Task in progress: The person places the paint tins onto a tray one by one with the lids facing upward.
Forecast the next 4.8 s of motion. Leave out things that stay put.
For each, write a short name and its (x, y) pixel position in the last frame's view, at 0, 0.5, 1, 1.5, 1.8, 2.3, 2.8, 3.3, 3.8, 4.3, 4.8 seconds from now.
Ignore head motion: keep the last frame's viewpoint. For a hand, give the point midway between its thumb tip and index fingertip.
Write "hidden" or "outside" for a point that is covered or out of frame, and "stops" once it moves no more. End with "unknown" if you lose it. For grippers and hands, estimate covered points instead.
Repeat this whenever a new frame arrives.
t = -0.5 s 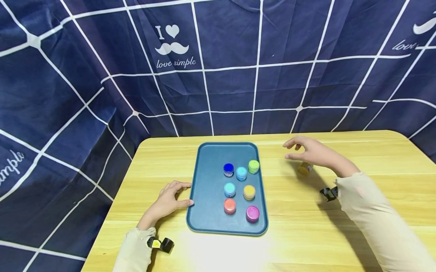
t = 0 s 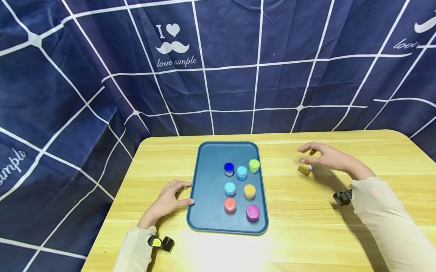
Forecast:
small ochre-yellow paint tin: (305, 168) (305, 168) (305, 167) (305, 167) (305, 167) (305, 168) (301, 167) (289, 165) (273, 167) (262, 170) (259, 172)
right hand: (308, 157) (313, 163) (312, 165) (312, 166) (314, 168) (314, 169) (312, 168) (300, 167) (283, 169) (271, 171) (268, 173)

